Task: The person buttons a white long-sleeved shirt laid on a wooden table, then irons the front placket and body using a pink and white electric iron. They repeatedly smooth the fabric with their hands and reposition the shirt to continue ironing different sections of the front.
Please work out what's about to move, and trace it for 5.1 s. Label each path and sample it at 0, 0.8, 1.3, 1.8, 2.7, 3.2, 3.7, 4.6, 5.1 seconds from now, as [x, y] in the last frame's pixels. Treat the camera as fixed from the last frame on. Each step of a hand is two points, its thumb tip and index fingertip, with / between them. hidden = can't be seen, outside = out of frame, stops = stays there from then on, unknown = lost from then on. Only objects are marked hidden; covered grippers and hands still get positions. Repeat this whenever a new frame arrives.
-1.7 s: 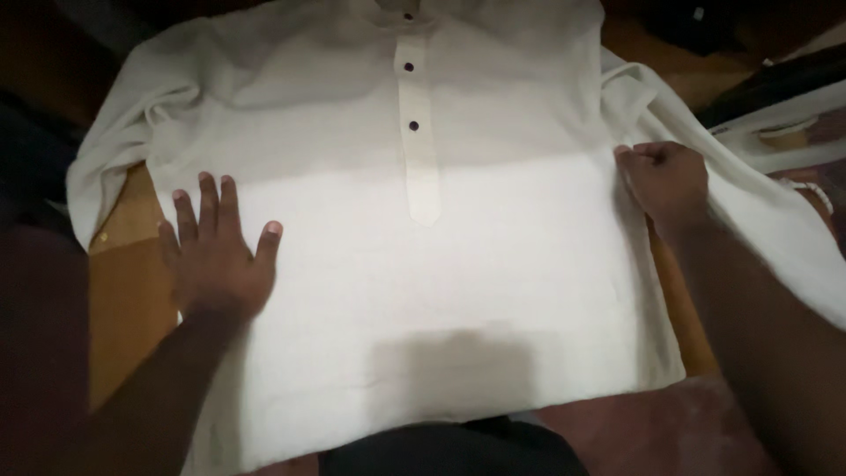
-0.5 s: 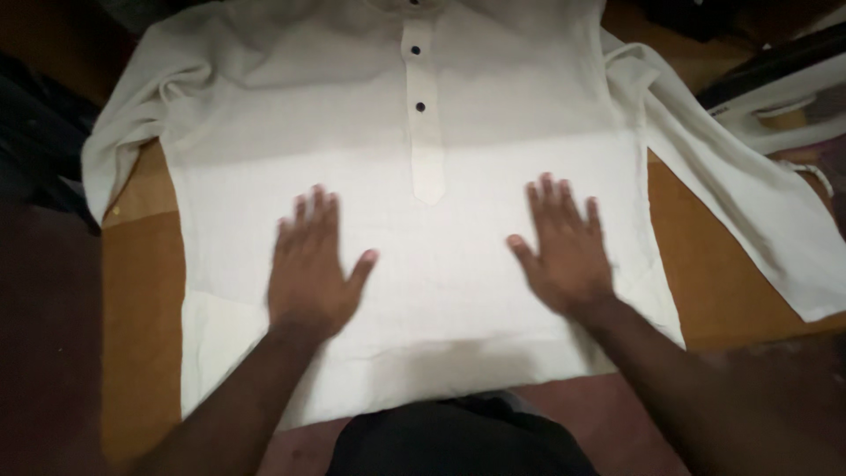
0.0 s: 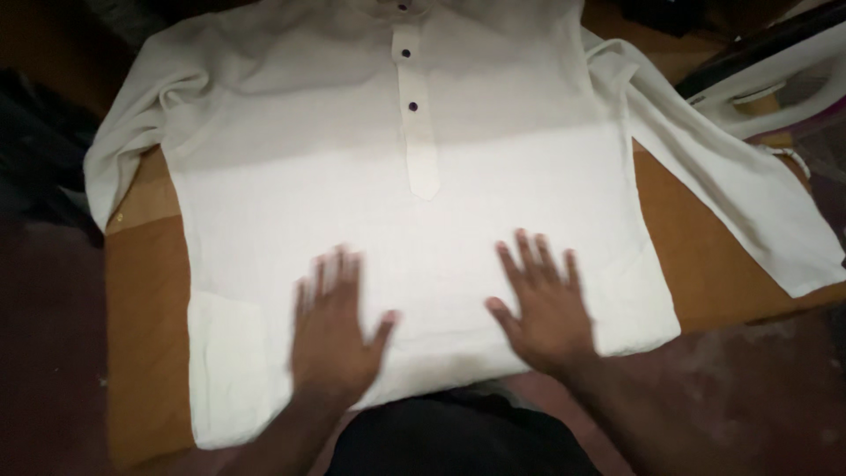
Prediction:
pink and white electric iron: [773, 77] [773, 77] [773, 77] [773, 77] [773, 77] [773, 77] [838, 77] outside [549, 319]
left hand: [395, 316]/[358, 256] [332, 409]/[279, 348] [418, 397]/[394, 332] [253, 422]/[170, 390] [368, 331]/[332, 270] [474, 328]/[452, 264] [579, 294]/[564, 236] [520, 331]/[504, 260] [410, 345]/[379, 282]
right hand: [500, 298]/[515, 243] [538, 337]/[556, 279] [413, 394]/[404, 334] [556, 354]/[579, 293] [525, 304]/[545, 251] [761, 238]/[813, 228] [829, 117]/[836, 111] outside [540, 293]/[571, 284]

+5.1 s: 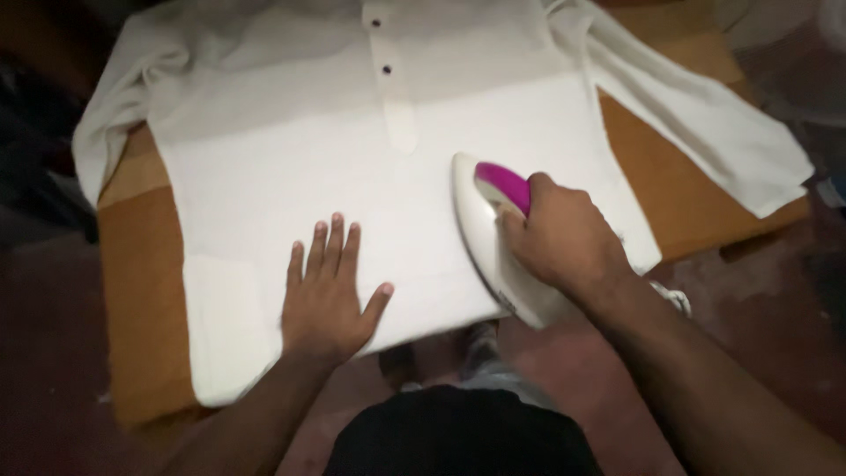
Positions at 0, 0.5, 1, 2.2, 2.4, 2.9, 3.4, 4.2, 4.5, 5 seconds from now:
pink and white electric iron: [518, 238] [511, 233] [487, 220] [431, 152] [427, 153] [432, 139] [429, 142] [548, 166] [547, 149] [587, 207]
left hand: [386, 284]/[349, 224] [383, 264]/[344, 207] [382, 263]/[345, 206] [386, 262]/[347, 204] [383, 263]/[346, 204] [380, 263]/[342, 205] [382, 265]/[340, 206] [381, 268]/[335, 209] [383, 267]/[340, 208] [442, 258]/[410, 201]
right hand: [505, 210]/[536, 201] [498, 193]/[531, 181] [475, 191]/[495, 166] [413, 126]/[434, 103] [413, 129]/[429, 106] [414, 116]/[431, 94] [413, 122]/[430, 97] [549, 139]/[573, 117] [545, 116]/[569, 96] [581, 173]/[612, 166]

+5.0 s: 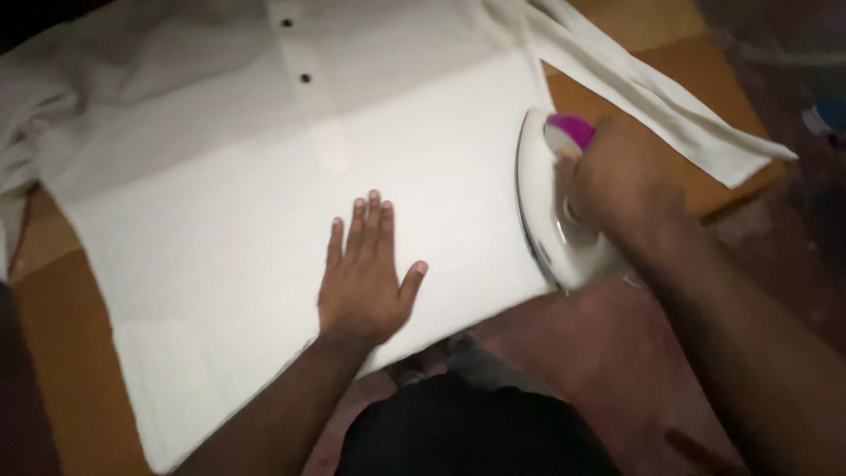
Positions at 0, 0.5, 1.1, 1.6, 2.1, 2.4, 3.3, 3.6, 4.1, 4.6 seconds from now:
white long-sleeved shirt: [330, 178] [330, 178] [330, 178] [378, 132] [377, 145] [383, 140] [387, 147] [346, 158] stops
pink and white electric iron: [568, 198] [572, 149] [563, 175] [574, 159] [585, 136] [578, 97] [551, 113] [517, 117] [516, 106] [567, 189]
left hand: [420, 261]/[381, 203] [420, 259]/[380, 201] [464, 76]/[483, 65] [506, 30]/outside [514, 47]/[518, 38] [522, 33]/[521, 22] [509, 2]/outside [418, 141]/[391, 91] [423, 208]/[377, 156] [420, 261]/[372, 207]
right hand: [561, 159]/[595, 146] [562, 105]/[600, 93] [558, 138]/[584, 132] [554, 146]/[584, 151] [562, 126]/[603, 111] [567, 80]/[595, 77] [541, 94]/[568, 88] [511, 103]/[530, 88] [506, 78]/[527, 54] [556, 160]/[580, 142]

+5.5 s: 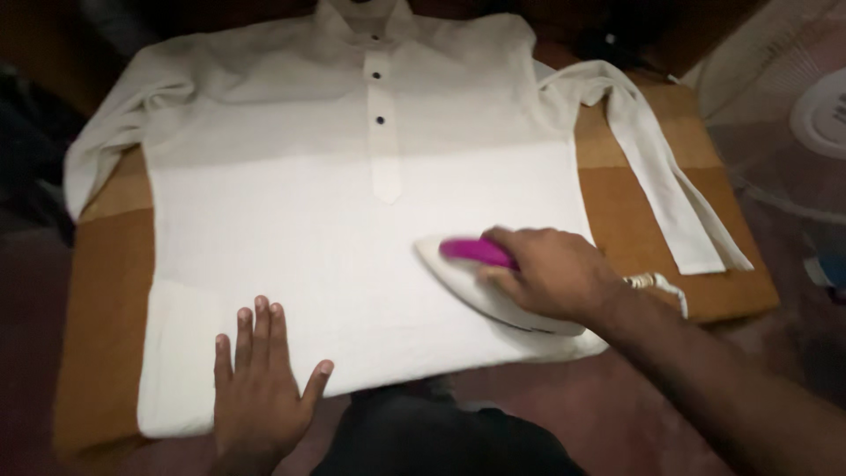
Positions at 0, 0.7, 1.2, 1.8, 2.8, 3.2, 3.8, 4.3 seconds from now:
pink and white electric iron: [500, 278] [478, 320] [419, 356] [386, 370] [802, 298] [685, 168] [397, 281] [598, 248]
left hand: [324, 362]/[268, 308] [317, 377]/[260, 335] [300, 387]/[237, 334] [257, 418]/[194, 355] [262, 386]/[212, 350] [266, 379]/[214, 337] [259, 358]/[189, 319] [344, 354]/[311, 295]
right hand: [481, 277]/[486, 249] [454, 320]/[468, 294] [402, 383]/[393, 336] [365, 369]/[384, 335] [701, 279]/[730, 260] [592, 218]/[609, 183] [374, 269]/[399, 241] [602, 204]/[648, 214]

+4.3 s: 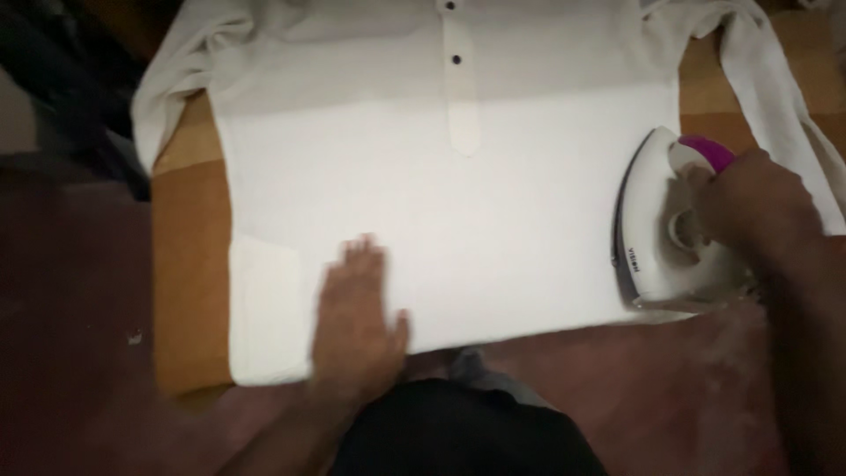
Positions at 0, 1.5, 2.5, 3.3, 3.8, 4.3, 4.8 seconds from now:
white long-sleeved shirt: [460, 159] [460, 159] [460, 159] [460, 159] [460, 159] [488, 202] [484, 175]
pink and white electric iron: [677, 222] [579, 205] [405, 204] [327, 183] [333, 153] [350, 203] [338, 209]
left hand: [403, 309]/[373, 247] [428, 316]/[394, 263] [345, 292]/[274, 255] [337, 298]/[258, 264] [335, 302]/[260, 272] [288, 324]/[252, 315] [274, 316]/[276, 335]
right hand: [691, 173]/[743, 188] [560, 193]/[578, 159] [388, 202]/[393, 161] [303, 185]/[300, 142] [285, 136]/[306, 111] [333, 208]/[328, 161] [302, 204]/[308, 162]

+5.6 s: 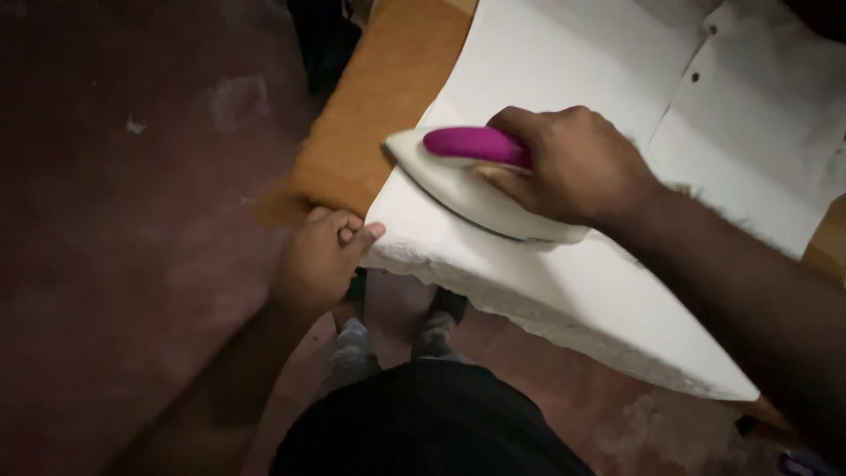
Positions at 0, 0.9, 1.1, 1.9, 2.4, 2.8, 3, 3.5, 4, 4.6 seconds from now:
white long-sleeved shirt: [621, 152] [625, 154] [641, 147] [633, 147] [632, 152] [627, 145] [632, 152] [642, 149] [637, 137] [678, 175]
pink and white electric iron: [489, 178] [478, 192] [463, 212] [451, 208] [429, 203] [413, 185] [449, 201] [444, 192] [523, 152] [724, 334]
left hand: [380, 228]/[360, 236] [379, 281]/[376, 285] [371, 281]/[367, 285] [370, 252]/[374, 255] [370, 257]/[372, 260] [364, 255]/[370, 260] [365, 257]/[369, 261] [368, 258]/[371, 261] [364, 250]/[366, 254] [487, 286]/[445, 298]
right hand: [482, 177]/[498, 137] [466, 183]/[487, 161] [457, 226]/[458, 183] [442, 236]/[434, 188] [425, 220]/[435, 188] [415, 194]/[423, 165] [440, 214]/[444, 182] [430, 208]/[434, 166] [508, 142]/[526, 121] [723, 326]/[739, 292]

